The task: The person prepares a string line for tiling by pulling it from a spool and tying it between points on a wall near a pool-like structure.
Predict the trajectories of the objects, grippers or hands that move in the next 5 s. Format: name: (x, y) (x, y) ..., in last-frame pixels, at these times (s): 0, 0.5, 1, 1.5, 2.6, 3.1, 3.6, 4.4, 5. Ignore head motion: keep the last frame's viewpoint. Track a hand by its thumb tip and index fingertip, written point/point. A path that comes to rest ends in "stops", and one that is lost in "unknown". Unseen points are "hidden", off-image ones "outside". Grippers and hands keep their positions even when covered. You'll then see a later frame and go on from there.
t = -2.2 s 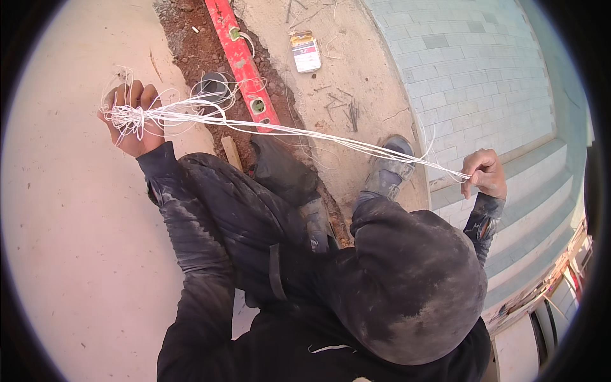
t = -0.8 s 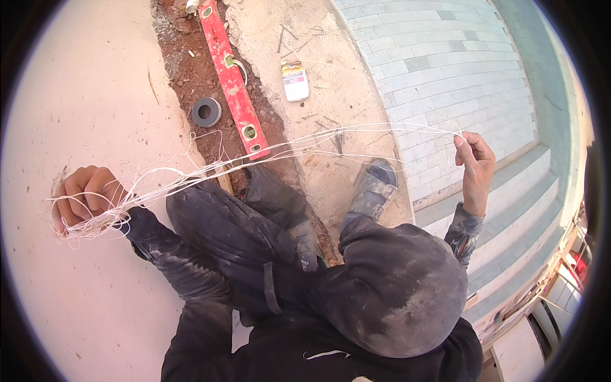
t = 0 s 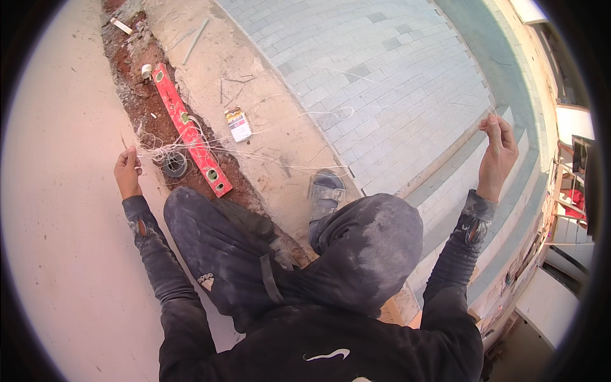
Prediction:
tangled white string: (167, 153) (173, 160) (190, 150) (303, 211) (121, 149) (125, 160) (125, 156) (144, 165) (175, 151)
left hand: (129, 149)/(132, 153) (142, 142)/(143, 150) (144, 148)/(145, 153) (140, 140)/(138, 147) (81, 163)/(92, 149) (91, 175)/(98, 163) (92, 176)/(100, 165) (108, 167)/(116, 158) (144, 152)/(153, 146)
right hand: (494, 118)/(489, 114) (579, 176)/(579, 170) (563, 265)/(563, 262) unknown

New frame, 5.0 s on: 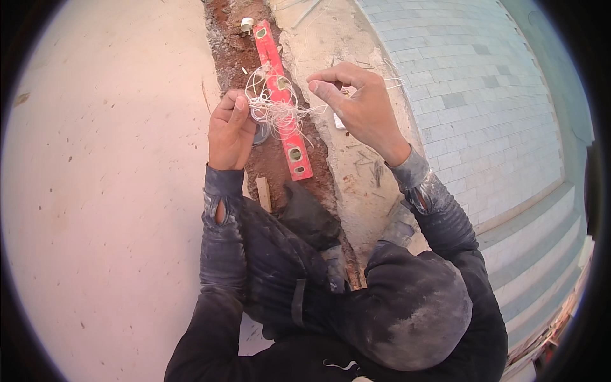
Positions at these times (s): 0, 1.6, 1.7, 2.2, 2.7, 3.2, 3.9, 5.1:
tangled white string: (277, 113) (311, 121) (312, 121) (308, 113) (310, 114) (310, 113) (304, 117) (310, 122)
left hand: (236, 99)/(249, 96) (292, 116)/(290, 120) (292, 115)/(290, 119) (288, 106)/(285, 106) (288, 109)/(287, 109) (292, 112)/(291, 106) (287, 105)/(291, 105) (297, 99)/(300, 98)
right hand: (320, 85)/(318, 80) (334, 81)/(332, 86) (338, 80)/(336, 84) (356, 95)/(361, 95) (324, 97)/(317, 91) (316, 92)/(317, 92) (332, 92)/(328, 94) (340, 82)/(336, 88)

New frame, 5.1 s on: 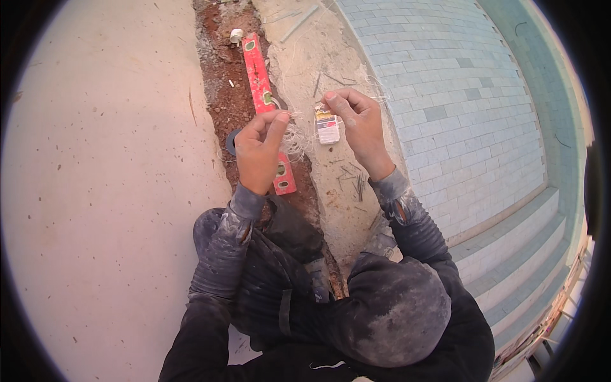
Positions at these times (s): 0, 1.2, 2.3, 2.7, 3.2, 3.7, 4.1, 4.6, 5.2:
tangled white string: (295, 139) (302, 143) (277, 119) (361, 161) (369, 183) (369, 182) (380, 167) (362, 153) (382, 155)
left hand: (283, 117)/(285, 115) (288, 120)/(294, 122) (246, 104)/(254, 99) (291, 148)/(290, 127) (303, 198)/(301, 191) (348, 198)/(345, 190) (350, 171)/(348, 168) (350, 160)/(351, 154) (352, 153)/(349, 155)
right hand: (325, 101)/(321, 106) (318, 102)/(311, 101) (486, 100)/(481, 81) (539, 194)/(538, 183) (443, 207)/(447, 201) (364, 194)/(371, 194) (407, 164)/(404, 168) (370, 160)/(375, 160) (420, 165)/(415, 161)

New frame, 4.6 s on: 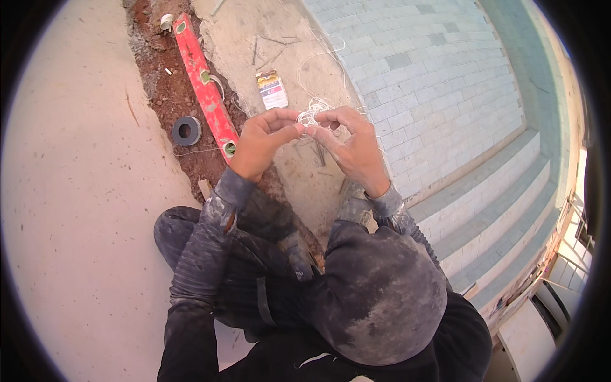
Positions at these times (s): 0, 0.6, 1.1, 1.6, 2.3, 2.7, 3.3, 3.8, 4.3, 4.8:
tangled white string: (311, 117) (335, 115) (399, 138) (377, 165) (284, 125) (290, 110) (328, 126) (306, 142) (310, 141) (323, 144)
left hand: (299, 126)/(300, 119) (298, 119)/(298, 121) (331, 172)/(330, 149) (238, 99)/(245, 93) (113, 149)/(118, 143) (103, 153)/(107, 150) (143, 144)/(142, 149) (266, 123)/(254, 127) (294, 158)/(291, 148) (267, 140)/(263, 134)
right hand: (321, 124)/(329, 122) (384, 121)/(378, 117) (464, 183)/(452, 180) (419, 211)/(411, 212) (357, 101)/(355, 95) (498, 103)/(494, 101) (510, 249)/(504, 249) (435, 259)/(444, 244) (349, 174)/(352, 174) (403, 184)/(402, 189)

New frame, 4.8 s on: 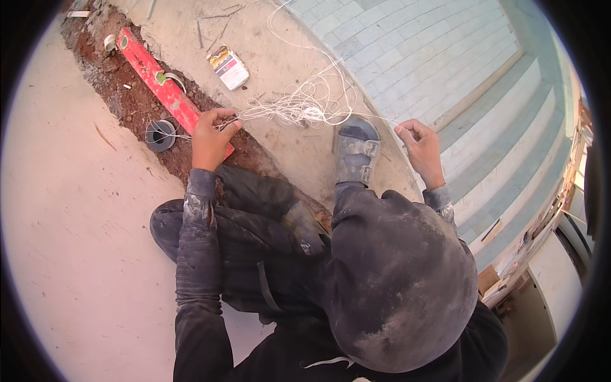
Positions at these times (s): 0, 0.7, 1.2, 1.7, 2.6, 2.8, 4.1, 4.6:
tangled white string: (296, 108) (314, 114) (288, 107) (262, 113) (290, 89) (293, 84) (223, 96) (189, 104)
left hand: (236, 121)/(231, 117) (313, 126)/(313, 123) (270, 104)/(269, 101) (241, 101)/(238, 100) (225, 104)/(223, 99) (240, 104)/(232, 99) (195, 102)/(196, 91) (164, 114)/(160, 107)
right hand: (399, 130)/(400, 136) (392, 163)/(395, 161) (414, 138)/(416, 141) (422, 151)/(424, 152) (309, 82)/(307, 85) (309, 81)/(305, 85) (314, 92)/(322, 68) (404, 68)/(394, 75)

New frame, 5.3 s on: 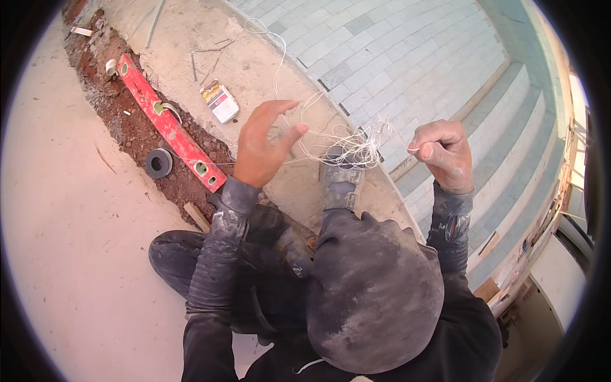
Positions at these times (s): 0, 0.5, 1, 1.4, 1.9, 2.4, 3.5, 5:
tangled white string: (361, 147) (367, 160) (254, 128) (332, 126) (430, 160) (345, 115) (316, 87) (238, 99)
left hand: (293, 127)/(284, 102) (351, 165)/(349, 156) (170, 139)/(171, 135) (246, 89)/(244, 71) (427, 159)/(427, 158) (346, 83)/(352, 91) (335, 65)/(321, 75) (225, 82)/(224, 96)
right hand: (429, 148)/(416, 147) (551, 157)/(544, 142) (499, 153)/(494, 152) (503, 194)/(498, 191) (532, 198)/(526, 197) (471, 162)/(463, 165) (375, 106)/(370, 89) (481, 55)/(472, 52)

